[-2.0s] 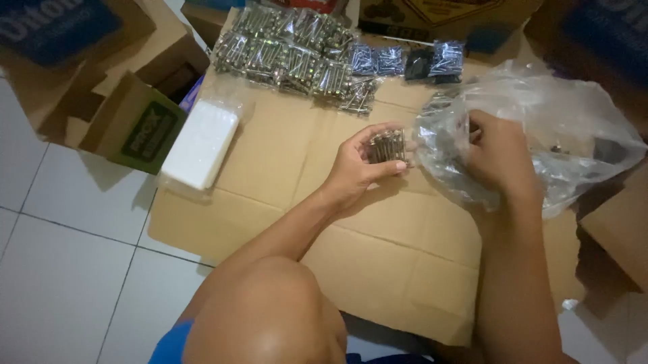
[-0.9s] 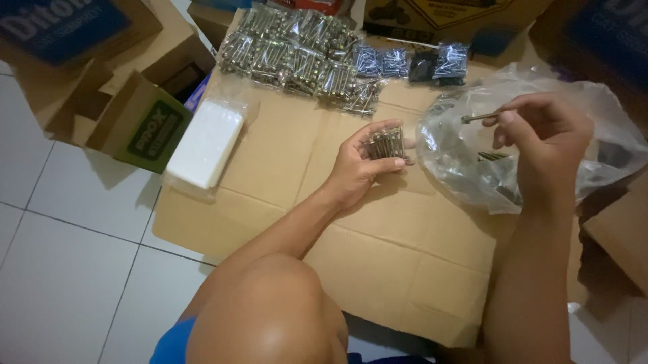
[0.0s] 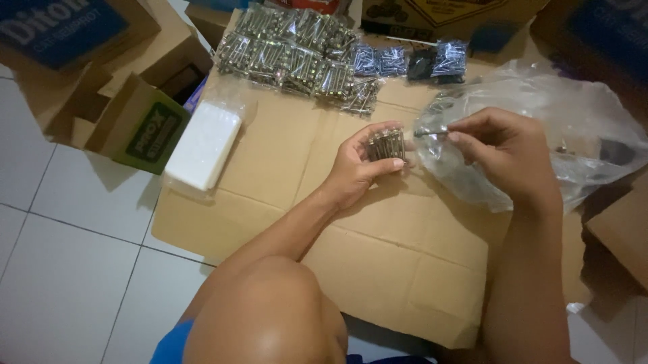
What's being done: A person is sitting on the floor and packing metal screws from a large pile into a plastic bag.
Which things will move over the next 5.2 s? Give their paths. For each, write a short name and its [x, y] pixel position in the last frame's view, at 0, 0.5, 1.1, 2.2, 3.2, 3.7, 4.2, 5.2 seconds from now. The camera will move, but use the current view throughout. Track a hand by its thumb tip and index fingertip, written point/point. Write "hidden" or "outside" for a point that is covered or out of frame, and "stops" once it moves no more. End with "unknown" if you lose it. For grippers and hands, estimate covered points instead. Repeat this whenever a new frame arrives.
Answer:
long metal screw: [433, 133] [414, 138] [411, 146] hidden hidden hidden hidden hidden
long metal screw: hidden hidden hidden hidden hidden [491, 113] [462, 128] [441, 131]
left hand: [398, 167]/[398, 125] [396, 160]/[400, 127] [393, 157]/[401, 126] [370, 138]/[400, 120] [392, 159]/[397, 124] stops
right hand: [453, 142]/[452, 131] [442, 144]/[433, 134] [437, 158]/[434, 151] [445, 150]/[463, 114] [473, 161]/[475, 155] [492, 110]/[491, 106] [483, 114]/[484, 120] [457, 138]/[452, 128]

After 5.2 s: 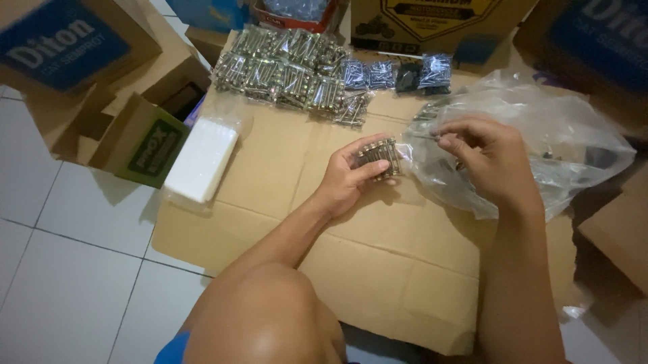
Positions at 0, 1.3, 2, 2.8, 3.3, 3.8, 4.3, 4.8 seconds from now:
long metal screw: [425, 136] [401, 153] [393, 151] [397, 152] [390, 157] hidden hidden hidden
left hand: [383, 167]/[388, 138] [385, 167]/[389, 150] [381, 162]/[381, 142] [379, 164]/[387, 142] [380, 168]/[387, 141] [372, 154]/[388, 142] [361, 142]/[386, 133] [349, 139]/[376, 127]
right hand: [440, 143]/[435, 133] [423, 153]/[416, 139] [433, 146]/[409, 158] [419, 168]/[413, 158] [413, 161]/[413, 151] [416, 157]/[417, 150] [416, 160]/[414, 151] [495, 153]/[474, 142]

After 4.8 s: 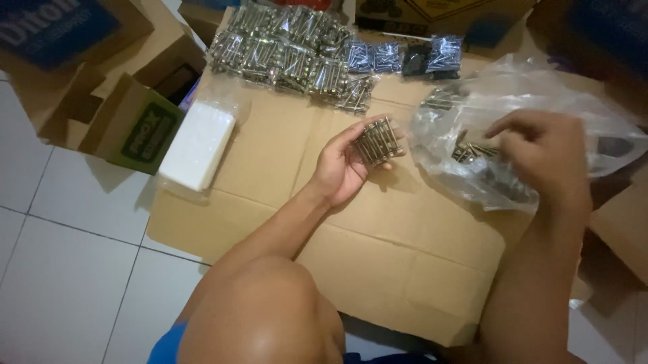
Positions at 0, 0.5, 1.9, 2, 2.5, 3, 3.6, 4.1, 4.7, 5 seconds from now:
small clear bag of screws: [379, 142] [382, 145] [387, 151] [387, 149] [387, 157] [388, 158] [382, 151] [388, 152] [391, 157] [391, 158]
long metal screw: hidden hidden [458, 126] [471, 114] hidden hidden hidden [438, 129] [408, 159] [403, 161]
left hand: [358, 127]/[386, 114] [362, 128]/[392, 116] [382, 151]/[399, 124] [380, 149]/[397, 121] [391, 159]/[403, 135] [395, 164]/[404, 137] [384, 154]/[395, 125] [378, 145]/[395, 125] [375, 132]/[405, 133] [378, 133]/[405, 133]
right hand: [512, 144]/[489, 133] [489, 140]/[484, 138] [468, 121]/[469, 115] [484, 106]/[485, 100] [440, 166]/[443, 145] [436, 168]/[436, 151] [505, 112]/[477, 105] [450, 136]/[449, 122] [428, 163]/[434, 157] [426, 160]/[420, 150]

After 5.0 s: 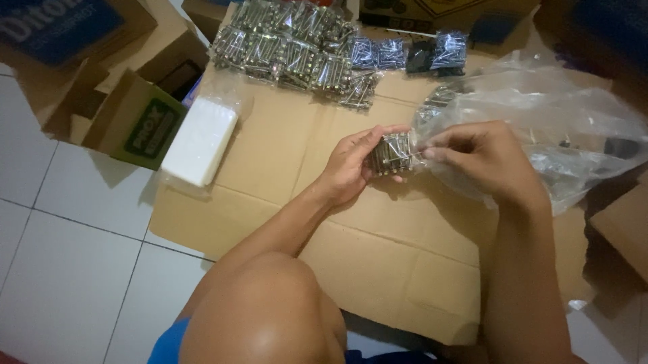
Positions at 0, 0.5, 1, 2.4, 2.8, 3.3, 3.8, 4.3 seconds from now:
small clear bag of screws: [393, 154] [392, 152] [391, 147] [387, 145] [379, 136] [384, 138] stops
left hand: [380, 128]/[407, 128] [383, 131]/[399, 125] [387, 142]/[401, 121] [385, 154]/[397, 117] [371, 145]/[383, 108] [377, 145]/[390, 109] stops
right hand: [428, 156]/[423, 146] [422, 155]/[418, 148] [441, 134]/[419, 141] [432, 140]/[424, 142] [516, 145]/[490, 134] [441, 146]/[457, 132] [447, 146]/[459, 136] [487, 107]/[494, 90]

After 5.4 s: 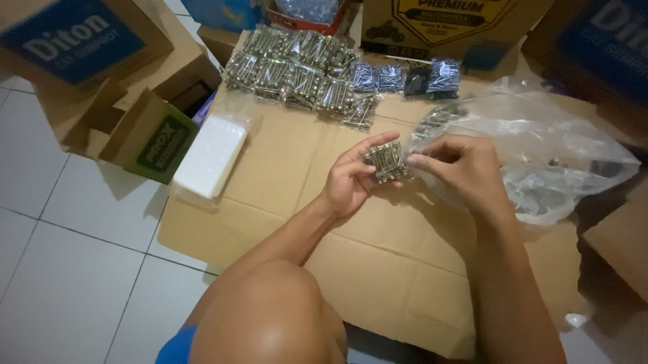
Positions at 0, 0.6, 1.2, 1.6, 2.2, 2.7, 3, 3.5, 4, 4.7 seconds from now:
left hand: [373, 168]/[393, 132] [380, 159]/[395, 133] [380, 153]/[391, 132] [382, 153]/[395, 132] [378, 147]/[395, 134] [390, 168]/[394, 132] [384, 163]/[391, 135] [388, 158]/[394, 134] [383, 148]/[393, 134] [372, 147]/[394, 135]
right hand: [408, 163]/[417, 155] [411, 162]/[415, 157] [409, 159]/[411, 156] [412, 170]/[415, 161] [412, 167]/[408, 157] [419, 159]/[412, 151] [430, 162]/[410, 160] [431, 154]/[431, 162] [435, 145]/[432, 142] [452, 162]/[454, 152]

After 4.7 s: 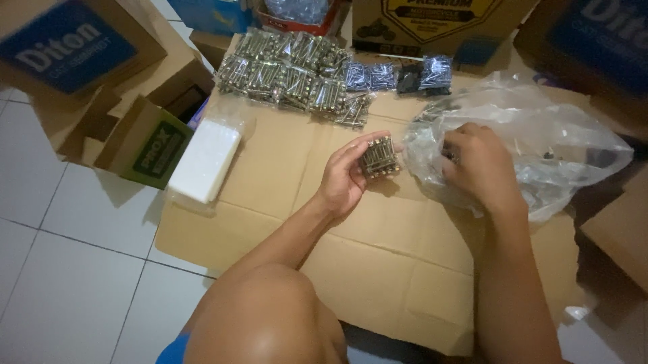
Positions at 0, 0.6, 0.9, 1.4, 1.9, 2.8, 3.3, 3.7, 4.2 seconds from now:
small clear bag of screws: [380, 157] [381, 158] [378, 160] [383, 161] [383, 164] [385, 165] [384, 167] [378, 171] [379, 171]
long metal screw: hidden [443, 130] [409, 147] [403, 151] [396, 159] [391, 161] hidden hidden hidden
left hand: [363, 145]/[385, 133] [366, 147]/[387, 134] [369, 149]/[383, 133] [372, 150]/[386, 133] [372, 146]/[388, 134] [374, 149]/[389, 138] [375, 152]/[389, 139] [372, 157]/[383, 141] [377, 167]/[385, 144]
right hand: [443, 159]/[446, 149] [452, 134]/[459, 123] [422, 149]/[428, 142] [419, 155]/[416, 143] [421, 162]/[418, 155] [408, 162]/[406, 156] [421, 153]/[410, 155] [431, 217]/[441, 203] [426, 266]/[425, 252]

